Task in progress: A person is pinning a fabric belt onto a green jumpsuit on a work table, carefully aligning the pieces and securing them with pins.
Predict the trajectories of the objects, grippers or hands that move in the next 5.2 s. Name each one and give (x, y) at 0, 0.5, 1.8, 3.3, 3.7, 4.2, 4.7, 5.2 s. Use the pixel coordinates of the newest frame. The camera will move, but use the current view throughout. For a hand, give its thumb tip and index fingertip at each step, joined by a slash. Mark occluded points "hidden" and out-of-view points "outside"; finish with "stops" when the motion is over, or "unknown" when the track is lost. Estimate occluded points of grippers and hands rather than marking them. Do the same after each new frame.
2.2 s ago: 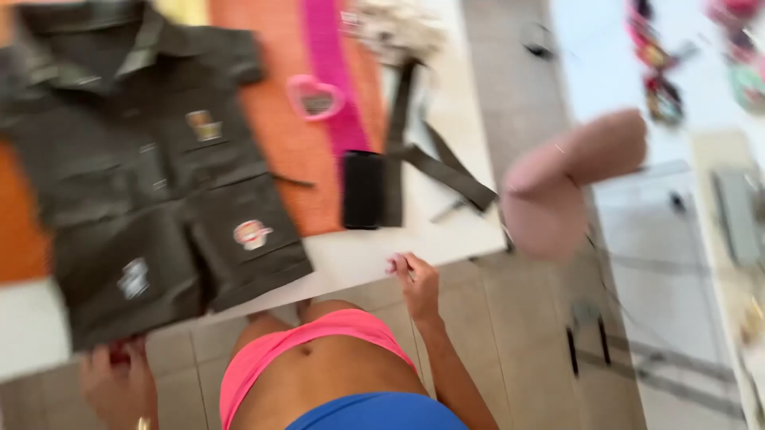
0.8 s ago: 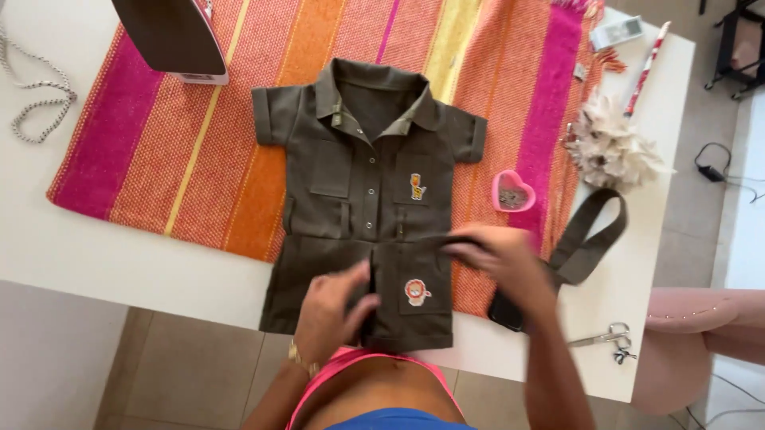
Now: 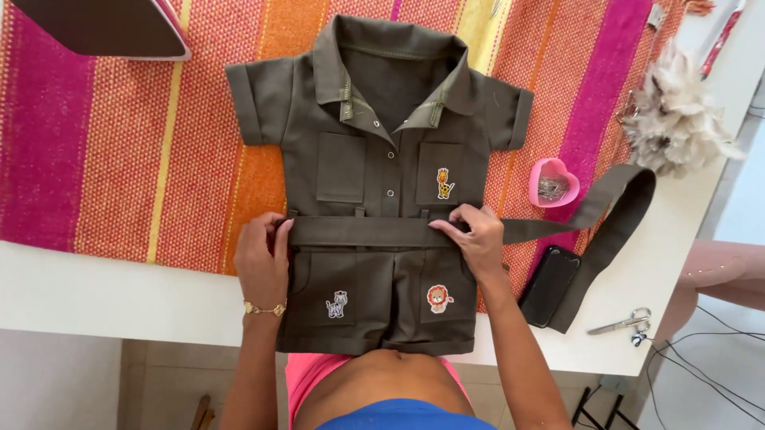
olive green jumpsuit: (387, 203) (387, 203) (387, 203) (387, 203) (387, 203) (387, 203) (389, 223) (340, 204)
olive green fabric belt: (580, 219) (580, 223) (582, 224) (638, 221) stops
left hand: (288, 220)/(279, 218) (327, 242)/(330, 225) (296, 231)/(254, 212) (412, 236)/(416, 214) (422, 214)/(413, 209) (425, 211)/(417, 201) (446, 343)/(492, 326) (226, 272)/(217, 264)
right hand: (433, 221)/(452, 223) (432, 219)/(452, 222) (433, 220)/(453, 223) (484, 259)/(493, 246) (482, 255)/(489, 244) (480, 255)/(488, 250) (501, 263)/(504, 260) (424, 191)/(428, 183)

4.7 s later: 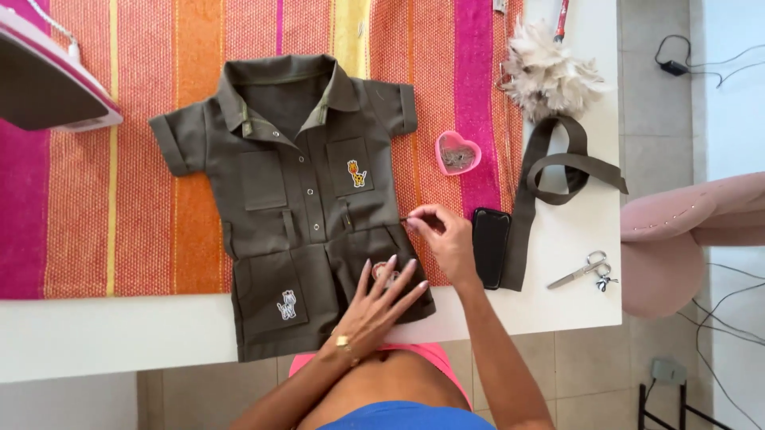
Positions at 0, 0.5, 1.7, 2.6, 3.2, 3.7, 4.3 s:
olive green jumpsuit: (311, 215) (269, 213) (189, 262) (329, 269) (332, 243) (340, 246) (348, 242)
left hand: (392, 315)/(423, 283) (168, 281)/(161, 276) outside (243, 228)/(248, 230) (251, 236)/(245, 243) (256, 240)/(286, 237) (260, 240)/(276, 235)
right hand: (409, 222)/(412, 219) (316, 172)/(317, 164) (486, 64)/(495, 6) (271, 277)/(268, 266) (247, 221)/(255, 208) (273, 226)/(282, 216) (291, 212)/(282, 207)

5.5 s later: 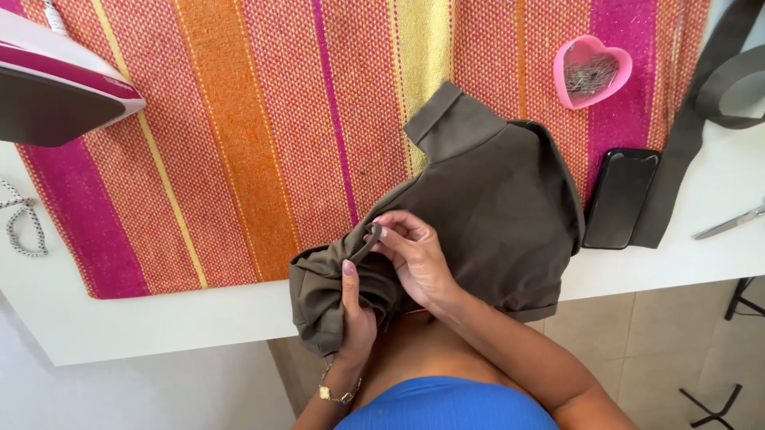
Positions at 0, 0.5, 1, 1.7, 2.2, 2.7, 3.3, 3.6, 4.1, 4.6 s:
left hand: (349, 265)/(353, 237) (366, 235)/(375, 232) (360, 235)/(369, 226) (337, 259)/(358, 232) (335, 261)/(355, 235) (348, 248)/(362, 230) (334, 254)/(359, 228) (336, 258)/(359, 230) (339, 262)/(359, 233) (348, 262)/(356, 234)
right hand: (380, 230)/(381, 222) (380, 234)/(376, 226) (380, 232)/(381, 224) (374, 245)/(378, 224) (372, 231)/(371, 229) (376, 224)/(374, 216) (369, 228)/(373, 218) (372, 226)/(372, 219) (373, 226)/(376, 221) (368, 240)/(374, 231)

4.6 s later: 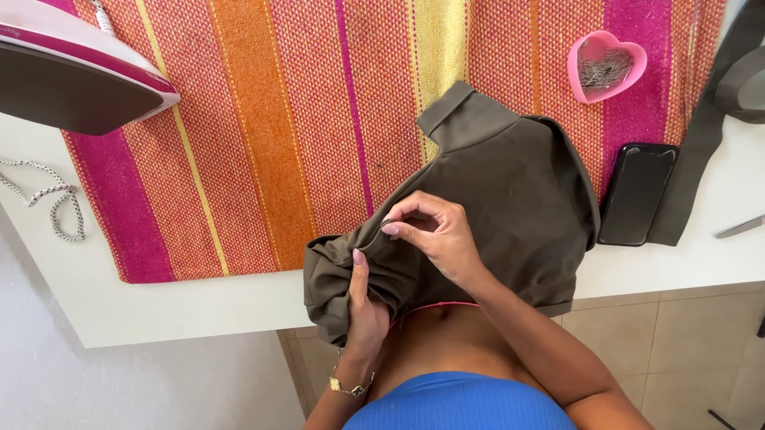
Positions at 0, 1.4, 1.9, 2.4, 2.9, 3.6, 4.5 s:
left hand: (364, 247)/(371, 223) (321, 269)/(329, 248) (376, 231)/(382, 213) (375, 233)/(388, 217) (383, 230)/(388, 211) (387, 229)/(390, 211) (382, 242)/(395, 221)
right hand: (383, 226)/(389, 218) (403, 215)/(410, 212) (403, 221)/(409, 213) (400, 225)/(406, 219) (397, 228)/(405, 222) (399, 230)/(396, 226) (402, 231)/(398, 224)

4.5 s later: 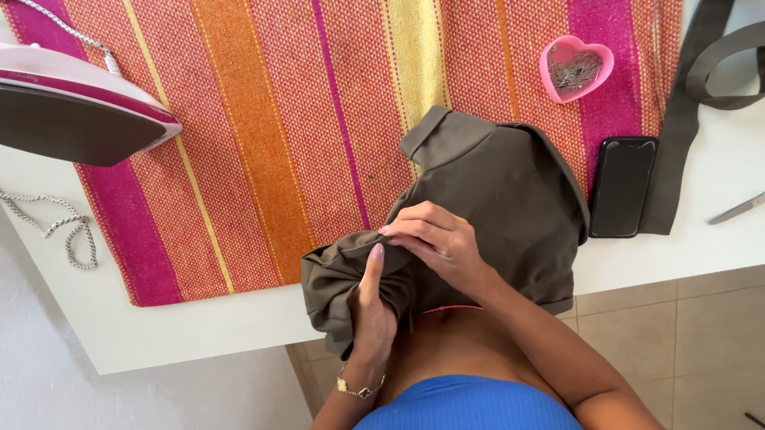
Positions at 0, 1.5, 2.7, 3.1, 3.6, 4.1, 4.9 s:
olive green jumpsuit: (460, 229) (439, 238) (438, 235) (436, 233) (434, 234) (431, 235) (444, 224)
small metal pin: hidden hidden hidden (577, 60) (583, 60) (590, 47) (363, 222)
left hand: (374, 249)/(386, 229) (351, 231)/(349, 220) (346, 236)/(319, 213) (345, 230)/(314, 217) unknown
right hand: (390, 236)/(386, 230) (585, 66)/(584, 55) (580, 72)/(582, 55) (580, 71)/(586, 50) (583, 65)/(596, 53) (598, 54)/(592, 45) (369, 219)/(370, 214)

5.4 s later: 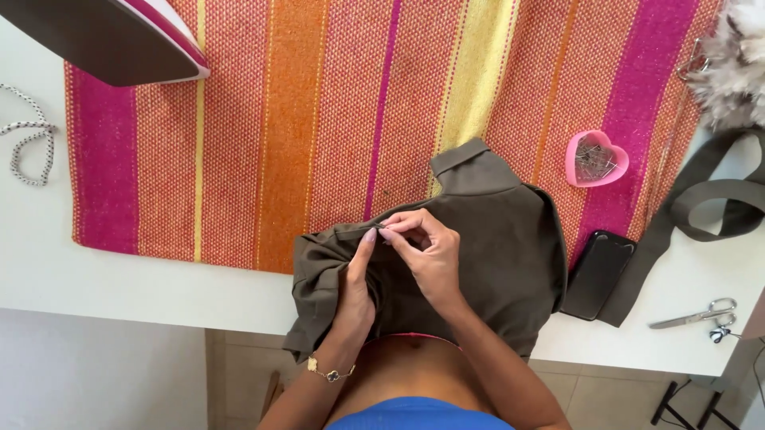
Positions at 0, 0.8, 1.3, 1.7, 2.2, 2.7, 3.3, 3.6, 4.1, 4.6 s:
olive green jumpsuit: (445, 260) (422, 248) (419, 242) (416, 243) (415, 242) (408, 239) (399, 234) (400, 234) (407, 240) (418, 245)
small metal pin: (381, 228) (359, 204) (351, 196) (361, 199) (353, 202) (353, 202) (349, 197) (345, 197) (341, 204) (342, 205)
left hand: (377, 227)/(379, 216) (347, 211)/(329, 208) (332, 208)/(331, 201) (326, 221)/(333, 205) (314, 225)/(324, 209) (320, 215)/(322, 207) (310, 218)/(320, 207) (311, 219)/(319, 207) (322, 210)/(322, 207) (335, 220)/(330, 212)
right hand: (382, 230)/(389, 229) (358, 206)/(368, 208) (356, 198)/(362, 202) (365, 202)/(371, 204) (357, 204)/(364, 206) (355, 202)/(362, 204) (350, 198)/(358, 202) (346, 199)/(352, 204) stops

